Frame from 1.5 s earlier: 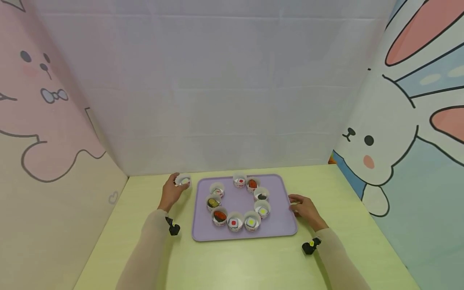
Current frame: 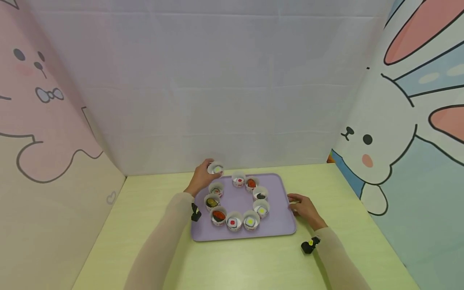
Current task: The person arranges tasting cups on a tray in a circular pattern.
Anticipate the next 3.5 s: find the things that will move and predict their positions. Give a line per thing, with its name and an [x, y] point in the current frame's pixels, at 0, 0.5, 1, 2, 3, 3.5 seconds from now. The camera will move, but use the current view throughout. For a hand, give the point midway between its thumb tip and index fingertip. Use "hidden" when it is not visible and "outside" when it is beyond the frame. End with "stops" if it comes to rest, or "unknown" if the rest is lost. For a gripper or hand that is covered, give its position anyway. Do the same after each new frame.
white tasting cup with pale green-centered sushi: [215, 168] [224, 172] [226, 176] [225, 181] stops
left hand: [216, 167] [225, 171] [226, 175] [225, 179] [215, 172] [207, 173]

